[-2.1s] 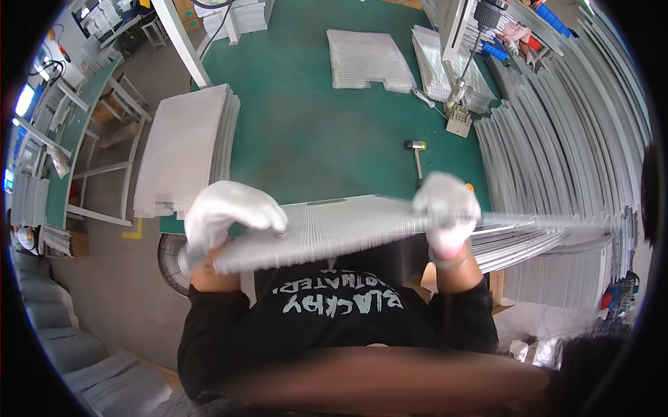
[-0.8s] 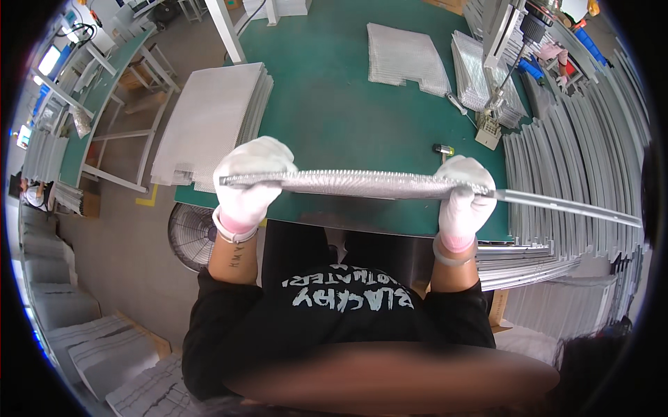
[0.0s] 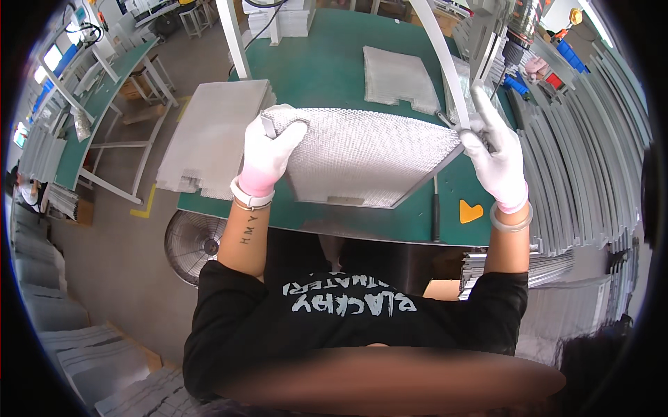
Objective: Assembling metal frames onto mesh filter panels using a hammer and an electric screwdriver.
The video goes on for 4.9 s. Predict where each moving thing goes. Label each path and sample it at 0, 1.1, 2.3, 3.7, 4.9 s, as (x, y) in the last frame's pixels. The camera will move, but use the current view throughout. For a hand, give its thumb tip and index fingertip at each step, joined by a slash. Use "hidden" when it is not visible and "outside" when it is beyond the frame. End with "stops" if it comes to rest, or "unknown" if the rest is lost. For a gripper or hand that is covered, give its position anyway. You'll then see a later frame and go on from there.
metal-framed mesh filter panel: (360, 158) (349, 162) (347, 162) (331, 135) (331, 136)
hammer with black handle: (435, 200) (435, 200) (435, 200) (474, 194) (477, 182)
left hand: (302, 127)/(304, 120) (302, 123)/(262, 94) (271, 119)/(257, 98) (427, 166)/(444, 129) (431, 152)/(439, 113)
right hand: (463, 136)/(465, 94) (394, 142)/(351, 120) (384, 138)/(346, 117) (464, 233)/(471, 210) (488, 221)/(499, 187)

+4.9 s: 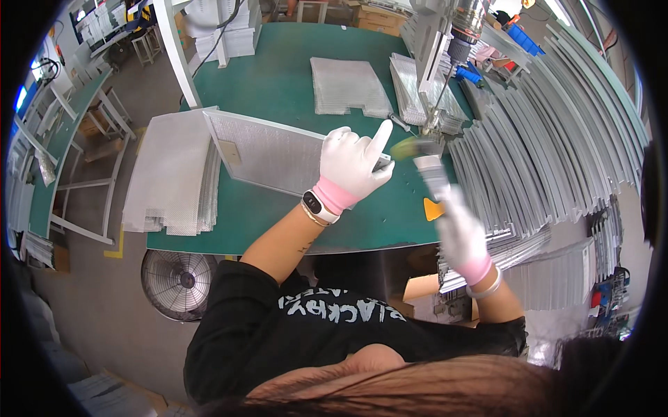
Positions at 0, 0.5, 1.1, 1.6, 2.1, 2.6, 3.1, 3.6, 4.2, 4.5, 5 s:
metal-framed mesh filter panel: (282, 158) (279, 160) (281, 157) (281, 155) (279, 154) (283, 154) (278, 158) (281, 161) (283, 229) (316, 255) (345, 277)
hammer with black handle: (435, 182) (405, 198) stops
orange electric screwdriver with gray screw feeder: (451, 40) (451, 40) (477, 49) (440, 48) (421, 54) (402, 72) (401, 89) (416, 67) (415, 99) (410, 118) (379, 178)
left hand: (385, 159)/(387, 120) (387, 166)/(385, 143) (390, 159)/(376, 157) (389, 160)/(379, 156) (389, 159)/(389, 148) (393, 165)/(391, 158) (377, 169)/(376, 145) (386, 170)/(376, 164) (279, 290)/(278, 282) (299, 224)/(287, 220) (339, 267)/(336, 251)
right hand: (453, 218)/(459, 184) (420, 183)/(427, 157) outside outside (475, 12)/(451, 17) (449, 43)/(397, 23) (429, 40)/(368, 22) (465, 33)/(425, 6) (478, 39)/(427, 7) (484, 66)/(420, 16) (447, 134)/(391, 72)

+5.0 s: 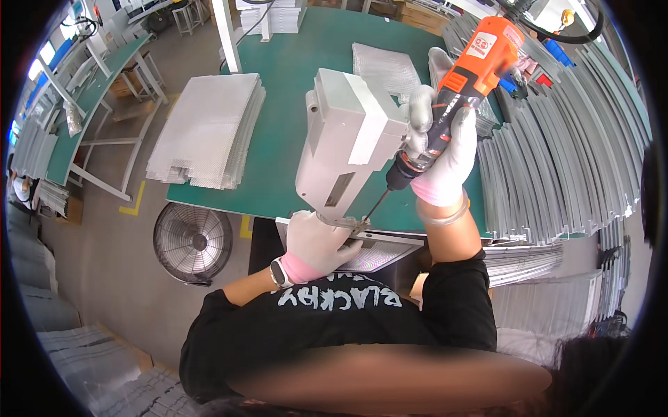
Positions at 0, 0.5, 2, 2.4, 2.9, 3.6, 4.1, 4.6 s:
metal-framed mesh filter panel: (360, 250) (363, 251) (341, 226) (330, 178) (336, 198) (356, 189) (349, 190) (351, 191)
hammer with black handle: (429, 183) (429, 183) (429, 183) (429, 183) (429, 183) (426, 177) (336, 147) (338, 147)
orange electric screwdriver with gray screw feeder: (412, 136) (414, 133) (464, 73) (537, 51) (495, 27) stops
left hand: (356, 239)/(356, 223) (361, 242)/(359, 225) (330, 198)/(316, 188) (318, 213)/(300, 204) (320, 255)/(317, 243) (347, 250)/(353, 240) (340, 249)/(350, 236) (287, 235)/(289, 236)
right hand: (476, 104)/(431, 52) (478, 106)/(423, 48) (498, 55)/(482, 39) (524, 60)/(560, 47) (494, 139)/(522, 108) (431, 199)/(439, 181) (347, 168)/(344, 145) (351, 167)/(346, 144)

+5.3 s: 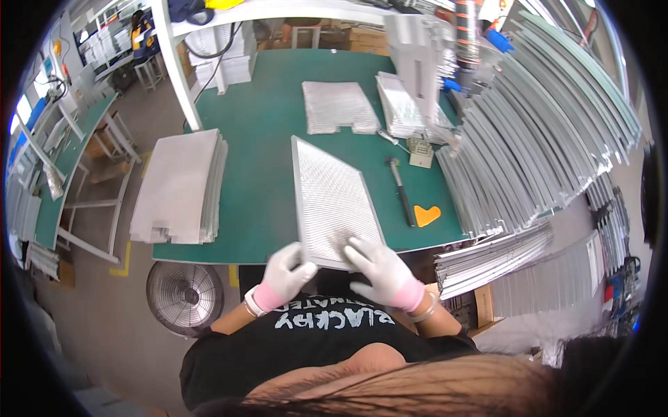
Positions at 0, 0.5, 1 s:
metal-framed mesh filter panel: (334, 206) (585, 137) (604, 58)
left hand: (312, 263)/(315, 258) (285, 265)/(294, 255) (285, 252)/(296, 251)
right hand: (359, 281)/(350, 249) (636, 236)/(642, 220) unknown

